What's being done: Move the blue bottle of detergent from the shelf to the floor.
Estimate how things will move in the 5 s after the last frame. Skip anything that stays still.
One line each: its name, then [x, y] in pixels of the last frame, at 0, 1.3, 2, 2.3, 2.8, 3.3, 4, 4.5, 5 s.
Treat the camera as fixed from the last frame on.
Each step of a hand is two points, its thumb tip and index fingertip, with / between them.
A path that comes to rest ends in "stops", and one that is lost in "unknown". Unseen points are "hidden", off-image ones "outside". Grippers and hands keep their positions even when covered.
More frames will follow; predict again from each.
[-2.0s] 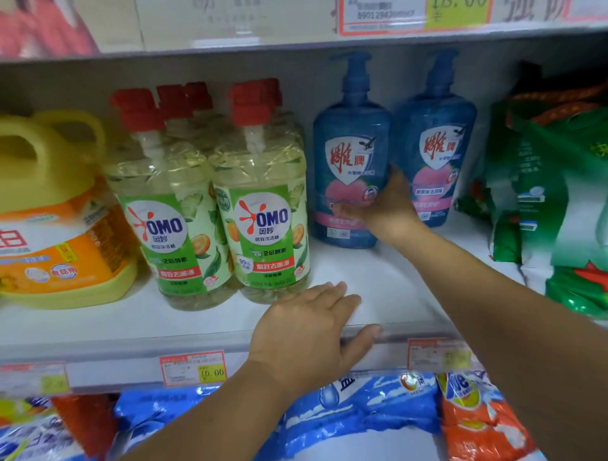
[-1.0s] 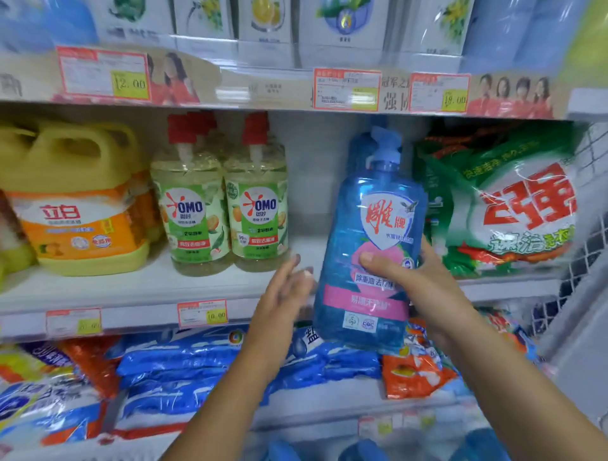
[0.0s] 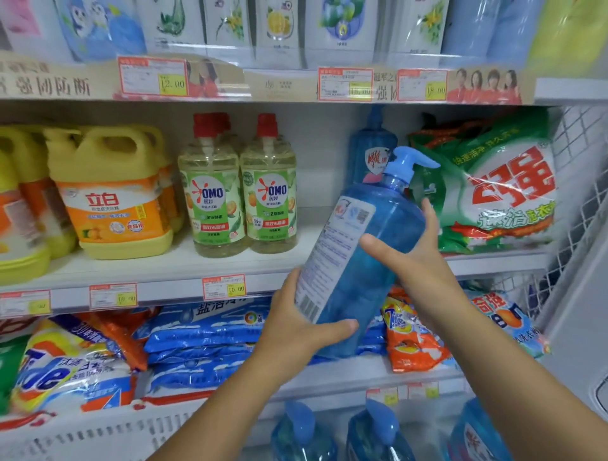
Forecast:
blue pump bottle of detergent: [361, 261] [375, 264] [351, 260] [347, 253] [357, 193] [358, 182] [340, 181] [329, 174] [328, 168]
left hand: [358, 328]/[325, 264] [374, 341]/[362, 277] [351, 313]/[340, 274] [348, 310]/[331, 261] [364, 230]/[347, 218] [362, 208]/[350, 204] [324, 263]/[314, 256] [322, 265]/[308, 260] [322, 266]/[308, 259]
right hand: [352, 241]/[399, 197] [391, 235]/[398, 191] [360, 242]/[370, 213] [345, 261]/[359, 230] [354, 186]/[363, 174] [356, 174]/[359, 169] [336, 194]/[347, 166] [320, 203]/[352, 175] [314, 190]/[344, 187]

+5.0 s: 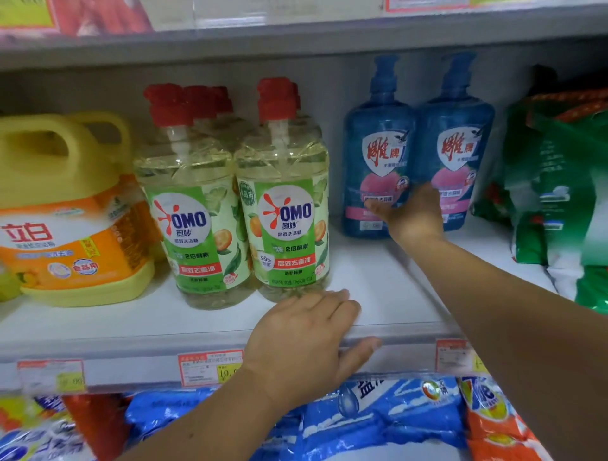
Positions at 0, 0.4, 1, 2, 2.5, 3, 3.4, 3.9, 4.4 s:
blue pump bottle of detergent: hidden hidden outside [509, 305] [439, 212] [410, 189] [393, 177] [379, 179] [379, 179]
left hand: [371, 334]/[346, 312] [370, 333]/[345, 312] outside outside/[453, 336] [455, 298]/[406, 211] [374, 333]/[355, 309] [372, 331]/[351, 310] [373, 333]/[359, 306] outside
right hand: [356, 196]/[398, 187] [391, 208]/[412, 209] outside outside/[487, 371] [440, 305]/[434, 229] [411, 235]/[405, 192] [389, 205]/[405, 182] [408, 218]/[435, 195] outside

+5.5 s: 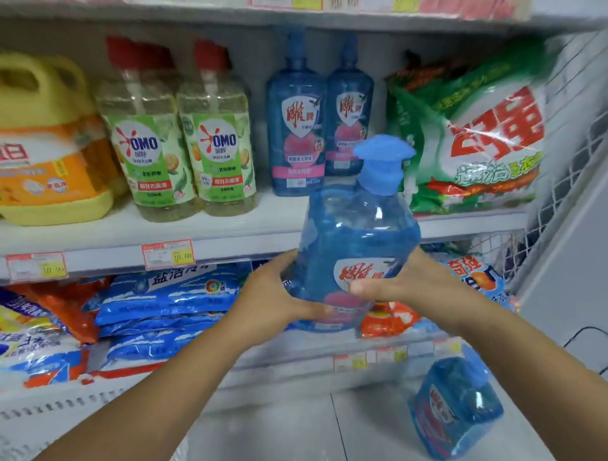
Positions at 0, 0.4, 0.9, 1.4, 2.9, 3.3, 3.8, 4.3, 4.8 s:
blue pump bottle of detergent: [353, 252] [377, 128] [362, 121] [358, 126] [359, 145] stops
blue pump bottle of detergent: [456, 406] hidden hidden hidden [429, 389] [366, 340] [363, 124] [347, 132] [318, 134]
left hand: [331, 314]/[319, 265] [360, 195]/[337, 146] [308, 211]/[307, 201] [308, 221]/[298, 219] [360, 412]/[356, 356] [357, 400]/[346, 330] [361, 198]/[331, 139] [348, 190]/[315, 141] [312, 221]/[284, 160]
right hand: [348, 291]/[353, 234] [362, 190]/[372, 131] [361, 144]/[366, 119] [349, 170]/[373, 144] [422, 387]/[434, 346] [378, 354]/[404, 272] [350, 191]/[360, 137] [340, 177]/[344, 143] [317, 177]/[317, 137]

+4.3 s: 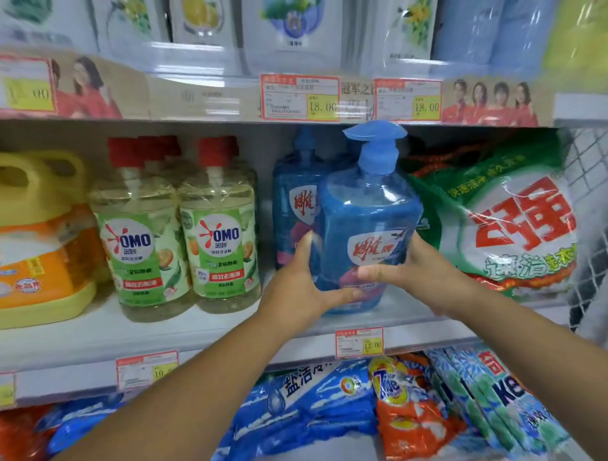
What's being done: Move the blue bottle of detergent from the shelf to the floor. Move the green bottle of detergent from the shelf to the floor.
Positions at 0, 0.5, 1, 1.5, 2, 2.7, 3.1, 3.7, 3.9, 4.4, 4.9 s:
blue pump bottle of detergent: [365, 233] [332, 233] [300, 230] [353, 229] [343, 217] stops
green OMO bottle with red pump: [219, 236] [219, 236] [219, 236] [219, 236] [219, 236] [207, 252] [260, 322] [320, 382] [313, 401] [306, 400] [293, 423]
left hand: [367, 294]/[326, 234] [325, 329]/[292, 255] [324, 329]/[288, 274] [318, 327]/[312, 274] [255, 321]/[246, 286] [176, 358]/[136, 289] outside/[211, 347] outside/[281, 388] outside/[290, 424] outside/[292, 418] outside/[270, 394]
right hand: [356, 279]/[358, 235] [330, 278]/[328, 229] [292, 263]/[312, 198] [353, 247]/[355, 224] [285, 271]/[296, 246] [158, 262]/[218, 186] [213, 358]/[285, 236] [318, 369]/[338, 281] [317, 388]/[346, 287] [324, 383]/[334, 291] [307, 407]/[304, 331]

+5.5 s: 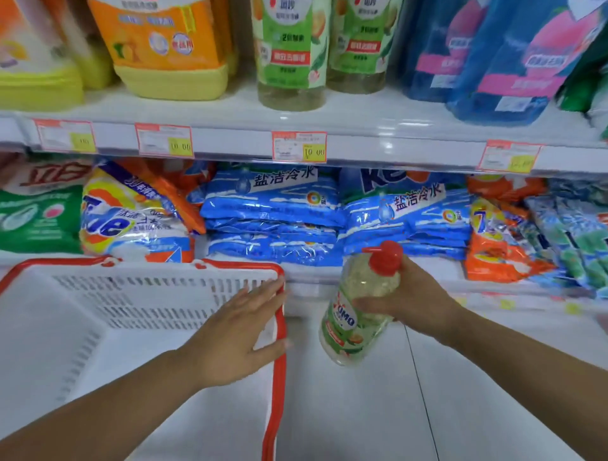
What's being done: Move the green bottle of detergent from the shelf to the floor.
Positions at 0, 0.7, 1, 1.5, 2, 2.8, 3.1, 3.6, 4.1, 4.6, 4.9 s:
green OMO bottle with red pump: [359, 306] [361, 335] stops
green OMO bottle with red pump: [292, 48] [292, 48] [292, 48] [306, 18] [392, 2] [424, 196] [424, 213] [447, 191] [475, 170] [461, 219] [455, 294]
left hand: [291, 339]/[290, 286] [308, 278]/[306, 242] [298, 143]/[260, 87] [281, 152]/[257, 105] [344, 143]/[248, 14] [406, 277]/[380, 186] [421, 281]/[402, 215] [419, 273]/[415, 212] [429, 268]/[421, 160] [413, 302]/[396, 199] [322, 325]/[322, 273]
right hand: [354, 309]/[359, 263] [381, 326]/[359, 282] [332, 25]/outside outside outside [470, 151]/[469, 122] [479, 170]/[482, 115] [532, 179]/[495, 100] [556, 167]/[513, 86] [493, 205]/[472, 163] [443, 296]/[446, 251]

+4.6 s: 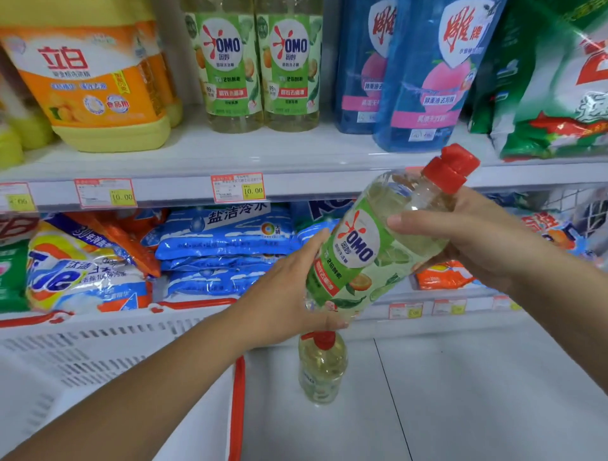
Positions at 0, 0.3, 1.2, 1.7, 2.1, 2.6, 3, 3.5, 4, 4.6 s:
green OMO bottle with red pump: [378, 242] [390, 310] [370, 368] stops
green OMO bottle with red pump: [290, 59] [290, 59] [290, 59] [290, 59] [288, 54] [285, 61] [287, 95] [332, 205] [350, 234] [350, 253]
left hand: [353, 322]/[331, 227] [278, 355]/[279, 300] [283, 305]/[285, 276] [258, 153]/[260, 163] [259, 149]/[255, 167] [261, 151]/[254, 166] [232, 171]/[241, 158] [345, 295]/[309, 216] [359, 330]/[328, 230] [352, 326]/[329, 240]
right hand: [393, 231]/[379, 193] [382, 312]/[384, 269] [391, 346]/[366, 298] [292, 81]/[307, 45] [269, 86]/[309, 51] [257, 71]/[306, 46] [269, 98]/[296, 84] [296, 193]/[366, 120] [350, 205]/[360, 138] [352, 248]/[358, 175]

